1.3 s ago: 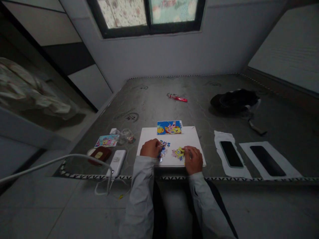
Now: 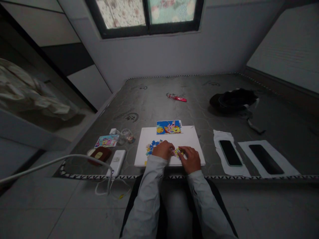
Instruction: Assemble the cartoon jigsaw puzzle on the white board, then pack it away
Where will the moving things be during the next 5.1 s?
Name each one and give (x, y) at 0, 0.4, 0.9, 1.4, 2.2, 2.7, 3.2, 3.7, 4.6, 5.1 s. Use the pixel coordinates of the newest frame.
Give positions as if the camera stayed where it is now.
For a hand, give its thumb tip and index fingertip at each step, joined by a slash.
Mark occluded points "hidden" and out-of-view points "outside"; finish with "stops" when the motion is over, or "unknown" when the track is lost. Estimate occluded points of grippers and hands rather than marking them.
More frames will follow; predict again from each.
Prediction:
joined yellow and pink jigsaw section: (177, 153) (177, 153) (177, 153) (178, 154) (178, 153) (178, 152) (178, 151) (181, 151) (186, 150) (185, 150)
left hand: (174, 154)/(174, 150) (171, 155)/(174, 152) (172, 156)/(174, 153) (175, 158)/(177, 153) (174, 155)/(174, 151) (175, 152)/(176, 151) (175, 148)/(176, 148) (178, 149)/(179, 148) (183, 148)/(183, 148) (182, 148)/(184, 148)
right hand: (179, 153)/(179, 148) (179, 153)/(179, 148) (179, 153)/(178, 149) (182, 152)/(179, 147) (182, 152)/(179, 147) (182, 152)/(179, 148) (181, 151)/(179, 148) (184, 148)/(183, 149) (189, 148)/(189, 150) (189, 147)/(188, 149)

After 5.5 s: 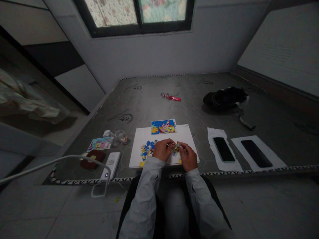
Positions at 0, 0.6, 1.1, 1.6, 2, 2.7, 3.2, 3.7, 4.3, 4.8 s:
left hand: (173, 146)/(175, 146) (173, 147)/(174, 146) (175, 147)/(177, 147) (177, 145)/(180, 145) (176, 147)/(177, 147) (170, 146)/(170, 146) (175, 148)/(175, 146) (171, 151)/(171, 147) (171, 152)/(171, 150) (161, 147)/(164, 142)
right hand: (181, 147)/(178, 143) (178, 148)/(177, 147) (181, 147)/(179, 149) (184, 146)/(182, 149) (182, 146)/(180, 147) (183, 146)/(182, 144) (180, 146)/(179, 145) (176, 149)/(175, 148) stops

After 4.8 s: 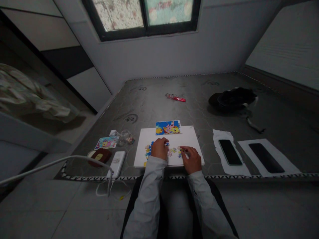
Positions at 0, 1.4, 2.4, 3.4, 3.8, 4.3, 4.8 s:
left hand: (165, 148)/(168, 142) (178, 148)/(180, 146) (178, 150)/(178, 148) (178, 150)/(178, 150) (178, 150)/(177, 149) (178, 149)/(180, 148) (179, 145)/(181, 145)

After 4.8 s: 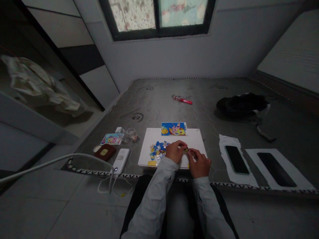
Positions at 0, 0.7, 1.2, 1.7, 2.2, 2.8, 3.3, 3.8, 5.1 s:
small clear jar: (126, 138) (126, 138) (126, 138) (126, 138) (126, 138) hidden hidden hidden (186, 181)
joined yellow and pink jigsaw section: (186, 151) (180, 153) (177, 153) stops
left hand: (184, 147)/(186, 147) (180, 148)/(181, 148) (185, 149)/(185, 150) (170, 147)/(170, 147) (155, 142)/(155, 142) (131, 142)/(133, 140) (133, 136)/(128, 132) (122, 137)/(122, 136) (152, 160)/(154, 150)
right hand: (188, 152)/(189, 151) (190, 152)/(190, 152) (189, 152)/(187, 149) (183, 153)/(183, 153) (189, 152)/(188, 150) (190, 153)/(190, 151) (183, 154)/(183, 152) (184, 153)/(184, 151) (182, 191)/(188, 179)

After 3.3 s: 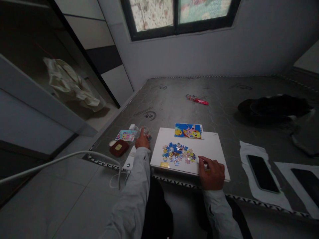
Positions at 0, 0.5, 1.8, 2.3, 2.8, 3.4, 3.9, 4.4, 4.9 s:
small clear jar: hidden hidden (201, 193) (206, 197) (205, 195) (205, 196) (207, 198) (207, 192) (206, 190)
left hand: (147, 135)/(142, 130) (136, 135)/(136, 133) (165, 161)/(168, 151) (167, 159)/(169, 155) unknown
right hand: (200, 159)/(200, 157) (201, 159)/(201, 157) (197, 200)/(205, 188) (203, 204)/(209, 191) (202, 202)/(207, 189) (202, 201)/(206, 188) (203, 202)/(206, 190) (206, 201)/(210, 187) (204, 197)/(209, 185)

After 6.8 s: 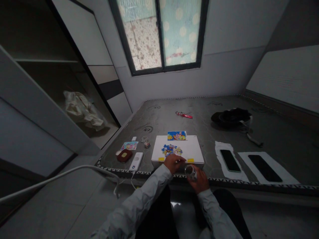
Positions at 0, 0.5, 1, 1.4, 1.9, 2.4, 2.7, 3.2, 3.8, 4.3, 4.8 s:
left hand: (182, 161)/(184, 160) (164, 147)/(165, 144) (163, 148)/(165, 146) (161, 148)/(163, 145) (161, 152)/(163, 149) (166, 147)/(165, 146) (185, 165)/(186, 164) (186, 170)/(191, 170) (170, 152)/(173, 150) (161, 152)/(162, 150) (163, 154)/(163, 152)

